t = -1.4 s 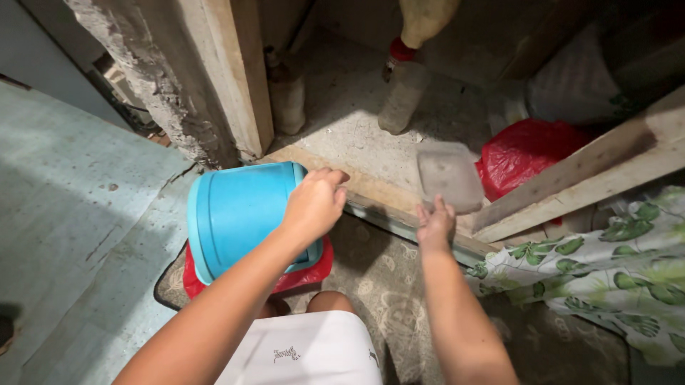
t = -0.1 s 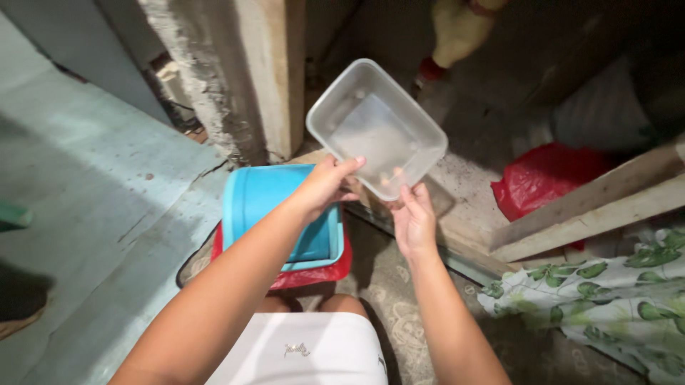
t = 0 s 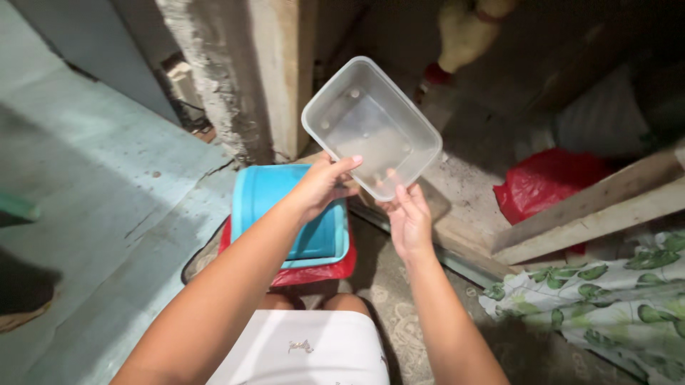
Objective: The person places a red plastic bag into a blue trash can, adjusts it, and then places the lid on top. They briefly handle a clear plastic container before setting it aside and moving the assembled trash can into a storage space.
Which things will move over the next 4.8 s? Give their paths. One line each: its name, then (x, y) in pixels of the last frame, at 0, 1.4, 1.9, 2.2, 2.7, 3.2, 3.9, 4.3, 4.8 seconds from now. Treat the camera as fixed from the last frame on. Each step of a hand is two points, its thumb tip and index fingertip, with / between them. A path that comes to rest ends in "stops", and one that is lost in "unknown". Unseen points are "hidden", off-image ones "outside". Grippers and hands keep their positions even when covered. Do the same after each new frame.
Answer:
clear plastic container: (371, 128) (139, 103) (314, 193) (312, 218) (301, 183) (296, 203) (231, 170) (158, 196) (143, 203)
blue swing-top lid: (287, 216) (328, 181) (420, 227) (418, 239) (398, 231) (394, 228) (365, 213) (304, 200) (290, 211)
left hand: (359, 160)/(358, 152) (147, 163)/(115, 131) (275, 224)/(279, 179) (280, 241)/(290, 204) (270, 224)/(251, 182) (265, 233)/(258, 194) (212, 199)/(205, 185) (119, 223)/(144, 212) (108, 231)/(131, 226)
right hand: (403, 187)/(397, 176) (382, 206)/(399, 159) (464, 253)/(490, 212) (461, 264)/(484, 222) (443, 255)/(463, 211) (442, 255)/(462, 207) (415, 236)/(432, 190) (354, 212)/(360, 167) (338, 216)/(334, 170)

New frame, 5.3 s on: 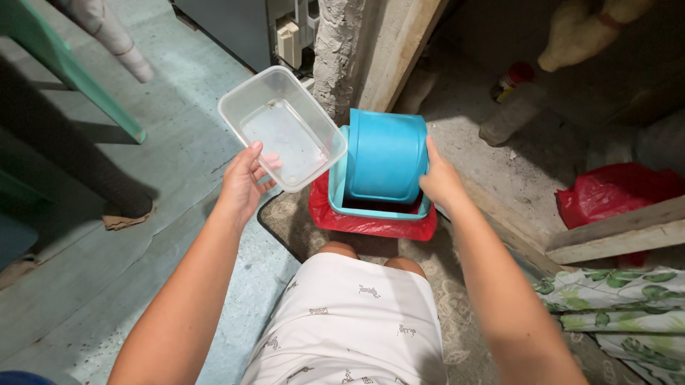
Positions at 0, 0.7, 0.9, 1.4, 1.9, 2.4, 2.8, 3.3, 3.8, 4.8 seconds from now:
clear plastic container: (283, 128) (295, 119) (300, 119) (376, 113) (499, 148) (556, 153) (568, 148) (585, 126) (562, 122) (564, 119)
blue swing-top lid: (381, 163) (383, 165) (384, 168) (379, 176) (373, 132) stops
left hand: (256, 144)/(263, 146) (266, 136)/(273, 137) (272, 137)/(278, 138) (347, 124)/(350, 128) (505, 145)/(478, 134) (555, 162)/(535, 138) (565, 164)/(564, 117) (571, 138)/(593, 118) (553, 138)/(571, 125) (568, 153)/(568, 135)
right hand: (427, 177)/(432, 133) (425, 182)/(435, 140) (423, 185)/(436, 143) (427, 180)/(438, 154) (532, 186)/(521, 176) (560, 195)/(556, 182) (543, 191)/(568, 180) stops

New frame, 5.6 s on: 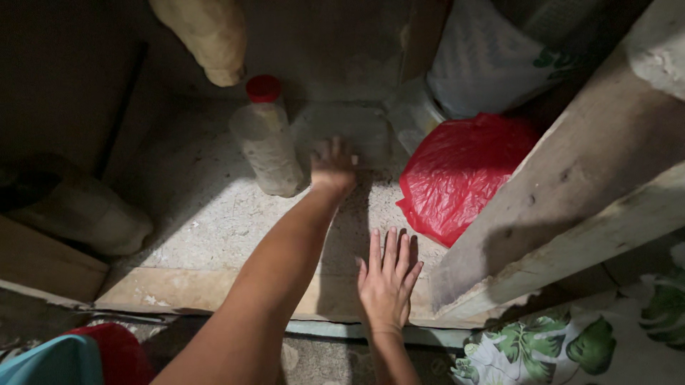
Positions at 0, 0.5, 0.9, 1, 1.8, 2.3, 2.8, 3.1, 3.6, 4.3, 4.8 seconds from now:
blue swing-top lid: (53, 363) (53, 363) (53, 363) (53, 363) (138, 382) (179, 343) (191, 352) (181, 359) (185, 302) (261, 166) (246, 160)
blue trash can: outside outside outside outside outside outside outside outside outside (198, 316) (178, 301)
red plastic liner bag: (121, 352) (121, 352) (121, 352) (121, 352) (121, 352) outside outside outside outside (213, 284) (195, 260)
left hand: (351, 166)/(348, 143) (361, 238)/(361, 200) (307, 275)/(323, 238) (288, 296)/(303, 253) outside outside outside outside outside (108, 237)/(121, 233) (79, 212)/(106, 209)
right hand: (360, 260)/(378, 230) (360, 264)/(378, 234) (360, 261)/(378, 232) (357, 262)/(374, 234) outside outside outside outside outside (287, 246)/(275, 248) (253, 222)/(245, 225)

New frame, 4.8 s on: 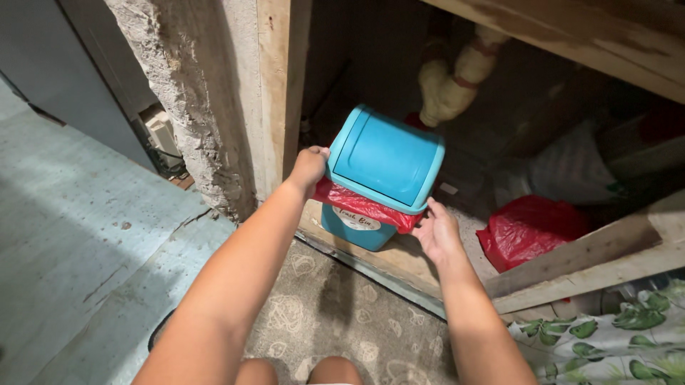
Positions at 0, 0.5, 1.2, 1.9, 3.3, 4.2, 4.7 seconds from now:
blue swing-top lid: (386, 158) (379, 145) (379, 140) (387, 145) (383, 145) (369, 138) (365, 136)
blue trash can: (360, 221) (350, 204) (356, 201) (359, 204) (354, 200) (343, 195) (345, 198)
red plastic liner bag: (364, 204) (360, 193) (365, 191) (364, 195) (362, 198) (350, 190) (350, 190)
left hand: (328, 147)/(335, 151) (318, 139)/(326, 141) (325, 163)/(317, 146) (309, 161)/(306, 148) (313, 141)/(313, 145) (315, 142)/(316, 134) (309, 149)/(299, 131)
right hand: (430, 198)/(420, 198) (418, 184)/(406, 182) (421, 178)/(410, 178) (430, 183)/(419, 181) (427, 182)/(415, 180) (411, 176)/(402, 175) (414, 182)/(411, 182)

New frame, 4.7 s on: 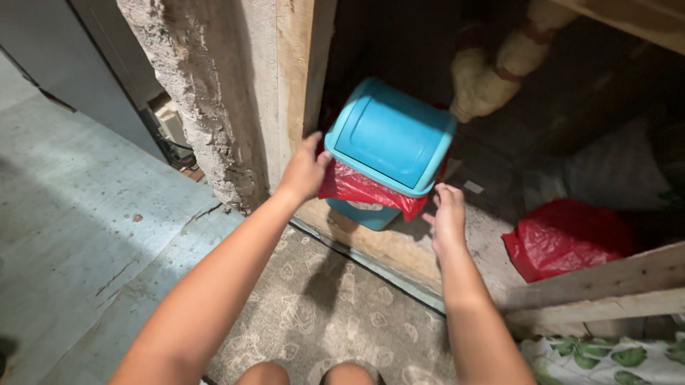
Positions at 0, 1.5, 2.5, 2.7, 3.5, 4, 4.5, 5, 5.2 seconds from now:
blue trash can: (366, 205) (371, 206) (372, 205) (373, 205) (370, 211) (370, 214) (366, 223) (377, 226) (377, 226)
red plastic liner bag: (369, 188) (382, 194) (380, 189) (380, 191) (384, 209) (382, 212) (376, 221) (390, 229) (390, 229)
left hand: (329, 149)/(319, 129) (338, 158)/(339, 142) (333, 150)/(338, 144) (332, 150)/(335, 146) (372, 158)/(365, 159) (368, 169)/(361, 163) (360, 175)/(356, 161) (372, 196)/(366, 180) (393, 220)/(386, 198)
right hand: (442, 188)/(439, 187) (421, 211)/(426, 205) (419, 205)/(426, 208) (420, 208)/(424, 211) (419, 203)/(427, 188) (412, 196)/(429, 176) (406, 184)/(415, 173) (419, 208)/(437, 179) (437, 236)/(461, 204)

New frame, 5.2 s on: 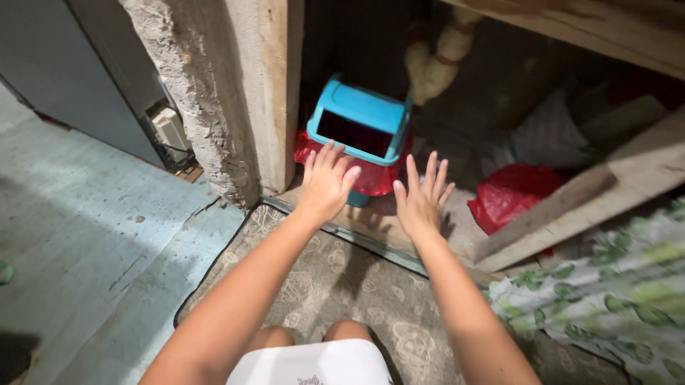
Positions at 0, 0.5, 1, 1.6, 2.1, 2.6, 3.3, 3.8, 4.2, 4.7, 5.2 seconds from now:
leaf-print curtain: (605, 289) (605, 289) (605, 289) outside outside outside (559, 183) (455, 127) (445, 130) (450, 128) (438, 122)
left hand: (357, 170)/(351, 155) (442, 215)/(433, 190) (556, 230)/(549, 195) (558, 212)/(547, 174) (509, 186)/(499, 151) (458, 157)/(447, 129) (315, 110)/(303, 90) (257, 97)/(247, 79) (267, 90)/(257, 71) (289, 115)/(277, 89) (276, 95)/(271, 96)
right hand: (395, 184)/(410, 157) (470, 221)/(500, 195) (614, 201)/outside outside outside (620, 127)/(658, 91) (385, 31)/outside outside outside (307, 97)/(304, 46) (326, 134)/(325, 95)

